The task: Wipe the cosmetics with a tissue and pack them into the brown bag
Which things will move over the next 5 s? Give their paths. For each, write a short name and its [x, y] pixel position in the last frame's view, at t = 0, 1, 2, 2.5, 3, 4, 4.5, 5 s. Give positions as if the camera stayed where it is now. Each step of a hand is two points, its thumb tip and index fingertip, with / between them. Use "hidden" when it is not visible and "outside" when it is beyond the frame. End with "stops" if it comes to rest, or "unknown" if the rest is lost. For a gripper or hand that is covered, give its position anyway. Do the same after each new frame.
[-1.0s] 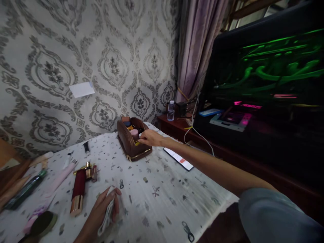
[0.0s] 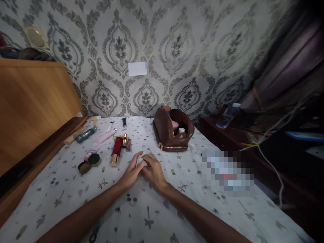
white tissue: [141, 161] hidden hidden hidden [122, 150] [122, 155] [120, 153] [117, 151]
left hand: [144, 160]/[144, 152] [103, 132]/[104, 130] [107, 138]/[103, 139] [106, 136]/[106, 139] [123, 148]/[122, 149] [118, 155]/[121, 153] [120, 155]/[123, 155] [115, 152]/[117, 150]
right hand: [143, 164]/[138, 162] [136, 166]/[134, 168] [136, 169]/[133, 169] [137, 168]/[133, 168] [137, 169]/[134, 168] [137, 167]/[134, 168] stops

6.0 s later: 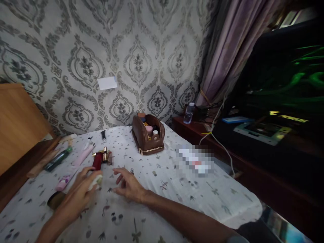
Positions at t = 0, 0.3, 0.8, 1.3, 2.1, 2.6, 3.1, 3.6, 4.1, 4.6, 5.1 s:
white tissue: [94, 183] [120, 173] [117, 168] [113, 175] [113, 173] [112, 176] [114, 178] [110, 176] [112, 178] [109, 177] [107, 176]
small round jar with dark green lid: [98, 180] [127, 175] [123, 182] [116, 178] [116, 170] [116, 174] [118, 176] [115, 179] [115, 179] [113, 180] [112, 180]
left hand: [94, 181]/[101, 173] [120, 173]/[122, 165] [119, 166]/[118, 170] [113, 167]/[117, 166] [123, 174]/[116, 165] [117, 171]/[115, 174] [113, 168]/[122, 169] [109, 165]/[113, 173] [112, 166]/[119, 172] [109, 164]/[117, 173] [106, 163]/[111, 173]
right hand: [112, 192]/[111, 171] [115, 186]/[117, 167] [118, 188]/[115, 176] [114, 190]/[116, 173] [117, 185]/[115, 173] [117, 177]/[116, 178] [118, 176]/[118, 165] [117, 175]/[119, 170] [117, 174]/[117, 168] [116, 179]/[117, 167] [115, 180]/[116, 169]

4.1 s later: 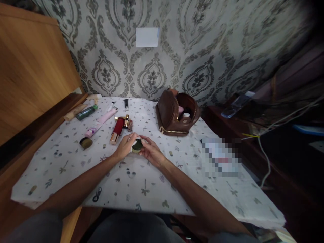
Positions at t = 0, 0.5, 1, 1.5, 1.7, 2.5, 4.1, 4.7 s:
white tissue: [134, 143] [132, 142] [130, 140] [130, 141] [129, 151] [129, 152] hidden [136, 157]
small round jar with dark green lid: [137, 145] [135, 145] [134, 145] [134, 147] [135, 147] [134, 145] [185, 110] [183, 109]
left hand: [137, 133]/[141, 140] [135, 131]/[138, 141] [132, 129]/[133, 139] [132, 129]/[134, 140] [135, 131]/[139, 144] [135, 130]/[139, 142] unknown
right hand: [141, 141]/[139, 137] [139, 146]/[139, 136] [137, 146]/[137, 136] [138, 144]/[138, 137] [139, 144]/[138, 137] [138, 146]/[137, 137] [179, 115]/[185, 105] [182, 114]/[179, 107]

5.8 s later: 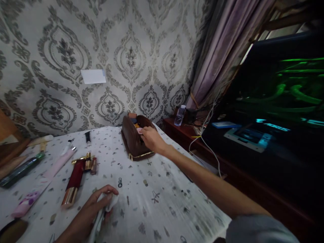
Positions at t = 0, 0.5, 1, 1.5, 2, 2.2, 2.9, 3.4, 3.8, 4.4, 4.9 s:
white tissue: [102, 216] [109, 204] [108, 202] [106, 209] [101, 218] [99, 222] [88, 216] [81, 212] [82, 216] hidden hidden
red bottle with rose-gold cap: [75, 181] [75, 181] [75, 181] [75, 181] [75, 181] [75, 181] [75, 181] [79, 189] [77, 187] [89, 200] [85, 195]
left hand: [115, 189]/[116, 193] [113, 192]/[113, 194] [112, 190]/[111, 195] [114, 191]/[115, 194] [115, 195]/[117, 193] [117, 200]/[117, 197] [75, 198]/[66, 190] [84, 212]/[81, 197] [94, 213]/[95, 190] [94, 182]/[93, 174] [83, 169]/[83, 168]
right hand: [142, 137]/[139, 136] [137, 163]/[133, 158] [140, 159]/[137, 153] [141, 150]/[144, 147] [141, 148]/[142, 141] [132, 162]/[128, 157] [85, 206]/[81, 203] [86, 197]/[80, 194] [89, 204]/[84, 201] [87, 205]/[83, 205] [82, 216]/[80, 196]

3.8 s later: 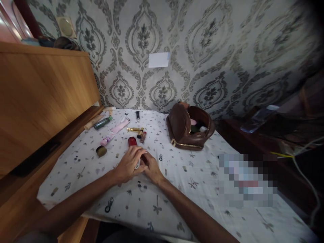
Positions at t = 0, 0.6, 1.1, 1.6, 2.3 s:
red bottle with rose-gold cap: [133, 145] [137, 157] [135, 154] [127, 141] [127, 140]
left hand: [147, 165]/[146, 152] [143, 147]/[142, 143] [137, 135]/[136, 136] [121, 123]/[120, 124] [111, 123]/[110, 121]
right hand: [140, 160]/[136, 156] [139, 159]/[136, 158] [135, 164]/[134, 152] [127, 154]/[127, 142] [128, 154]/[128, 142]

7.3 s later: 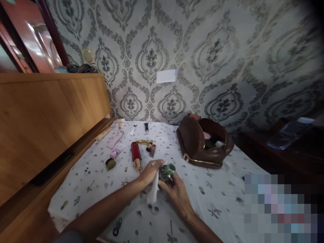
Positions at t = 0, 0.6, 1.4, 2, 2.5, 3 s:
white tissue: [152, 184] [150, 184] [164, 175] [177, 168] [158, 177] [159, 175]
right hand: [157, 179]/[159, 170] [171, 170]/[165, 164] [179, 165]/[178, 161] [180, 167]/[179, 160] [179, 165]/[175, 159] [176, 165]/[179, 170]

